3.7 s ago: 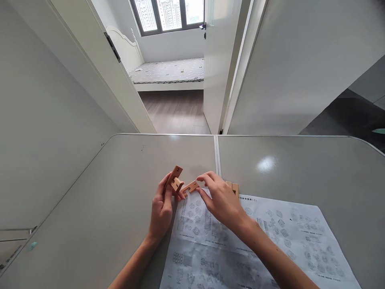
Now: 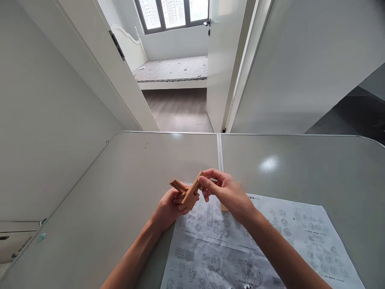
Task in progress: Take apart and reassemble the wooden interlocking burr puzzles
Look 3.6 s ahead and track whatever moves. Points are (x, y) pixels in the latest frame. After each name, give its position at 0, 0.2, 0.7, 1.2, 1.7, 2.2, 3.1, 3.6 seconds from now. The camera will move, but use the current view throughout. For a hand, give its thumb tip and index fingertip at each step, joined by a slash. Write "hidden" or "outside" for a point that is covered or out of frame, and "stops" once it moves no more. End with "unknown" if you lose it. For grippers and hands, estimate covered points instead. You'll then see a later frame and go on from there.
wooden cross puzzle of flat slats: (182, 190) (180, 193) (187, 194) (186, 196) (184, 195) (186, 192) (228, 182) (286, 203)
flat slotted wooden slat: (193, 190) (192, 196) (190, 197) (184, 196) (179, 194) (183, 193) (227, 181) (284, 202)
left hand: (183, 192)/(187, 192) (184, 192)/(186, 196) (179, 190)/(190, 187) (178, 185)/(188, 191) (176, 183)/(190, 187) (187, 200)/(183, 171) (199, 199)/(196, 182) (203, 207)/(208, 201)
right hand: (198, 175)/(198, 183) (196, 180)/(195, 188) (196, 182)/(194, 187) (193, 189)/(192, 191) (188, 190)/(190, 196) (192, 186)/(192, 192) (232, 170)/(236, 174) (299, 195)/(297, 198)

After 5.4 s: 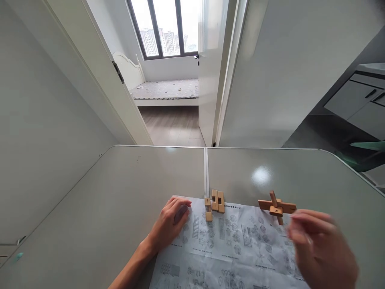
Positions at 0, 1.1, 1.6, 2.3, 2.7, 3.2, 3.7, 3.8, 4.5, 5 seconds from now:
pale notched wooden block: (208, 210) (205, 181) (206, 182) (202, 177) (202, 178) (208, 184) (209, 186) (209, 185) (213, 191) (214, 197)
notched wooden block: (221, 202) (222, 187) (222, 183) (213, 201) (227, 188) (222, 190) (221, 188) (221, 189) (222, 207) (220, 187)
notched wooden block: (215, 201) (218, 187) (219, 187) (207, 198) stops
left hand: (187, 211)/(193, 207) (211, 191)/(206, 175) (213, 190)/(207, 176) (208, 183)/(203, 174) (208, 182)/(203, 174) (216, 194)/(206, 177) (215, 196)/(208, 176) (215, 196)/(208, 176) (212, 201)/(216, 180) (212, 192)/(214, 194)
right hand: (281, 223)/(281, 221) (221, 197)/(219, 180) (229, 189)/(220, 178) (211, 210)/(207, 190) (241, 188)/(223, 180) (225, 198)/(219, 181) (220, 199)/(220, 179) (220, 200)/(221, 179) (228, 222)/(209, 194) (230, 195)/(215, 190)

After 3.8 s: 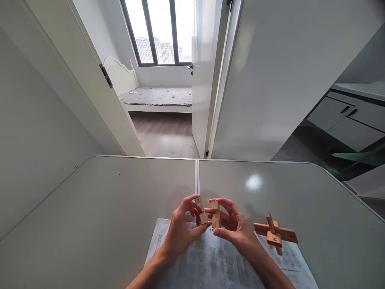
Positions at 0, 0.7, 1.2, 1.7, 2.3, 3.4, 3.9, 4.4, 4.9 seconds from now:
pale notched wooden block: (202, 210) (206, 218) (208, 228) (193, 201) (202, 208) (208, 220) (211, 220) (209, 222) (208, 226)
notched wooden block: (215, 214) (216, 242) (214, 213) (219, 208) (214, 215) (206, 222) stops
left hand: (208, 223)/(200, 199) (205, 228)/(209, 205) (205, 221)/(208, 222) (193, 207)/(203, 200) (203, 213)/(206, 207) (215, 239)/(213, 206) (211, 236)/(214, 212) (210, 226)/(210, 212) (208, 225)/(209, 215)
right hand: (214, 231)/(216, 203) (225, 269)/(201, 223) (226, 226)/(209, 216) (223, 212)/(219, 215) (218, 224)/(214, 224) (218, 220)/(213, 220) (219, 218)/(215, 220) (215, 227)/(215, 223) (214, 225)/(213, 226)

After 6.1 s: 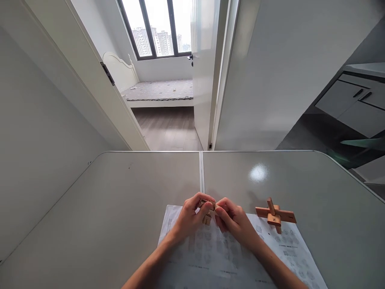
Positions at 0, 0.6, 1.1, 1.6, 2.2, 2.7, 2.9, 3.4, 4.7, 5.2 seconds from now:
pale notched wooden block: (208, 214) (207, 217) (217, 214) (197, 188) (196, 187) (196, 186) (196, 187) (198, 189) (201, 191) (201, 191)
notched wooden block: (208, 205) (208, 207) (215, 206) (196, 186) (196, 184) (196, 184) (196, 184) (198, 187) (200, 189) (201, 190)
notched wooden block: (203, 215) (203, 215) (203, 215) (207, 211) (204, 212) (210, 212) (212, 202) (219, 199) (219, 197) (222, 198)
left hand: (210, 201)/(212, 206) (211, 202)/(211, 209) (226, 231)/(217, 201) (200, 192)/(197, 185) (199, 191)/(198, 184) (199, 190)/(198, 184) (200, 190)/(199, 184) (202, 192)/(200, 186) (206, 196)/(202, 187) (206, 196)/(202, 187)
right hand: (217, 207)/(218, 217) (217, 207)/(217, 219) (224, 197)/(222, 211) (211, 214)/(210, 201) (206, 221)/(200, 210) (207, 216)/(208, 214) (213, 207)/(213, 204) (219, 201)/(216, 201) (222, 201)/(215, 203) (220, 202)/(218, 200)

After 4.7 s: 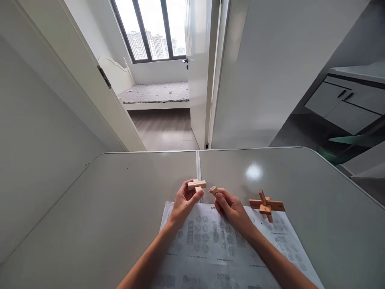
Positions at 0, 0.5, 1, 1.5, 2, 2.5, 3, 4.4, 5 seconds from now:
pale notched wooden block: (197, 186) (198, 186) (198, 187) (198, 187) (199, 187) (204, 191) (206, 194) (210, 198) (208, 197)
notched wooden block: (197, 184) (197, 185) (197, 184) (197, 184) (198, 185) (202, 187) (204, 189) (207, 193) (205, 193)
left hand: (202, 190)/(198, 183) (203, 190)/(198, 182) (203, 190)/(199, 182) (204, 191)/(200, 183) (205, 192)/(200, 183) (211, 200)/(203, 184) (214, 204)/(205, 184) (218, 211)/(212, 188) (217, 207)/(208, 189)
right hand: (217, 194)/(211, 197) (215, 195)/(214, 194) (216, 195)/(214, 203) (211, 201)/(210, 196) (211, 201)/(210, 196) (211, 199)/(213, 196) (214, 196)/(214, 192) stops

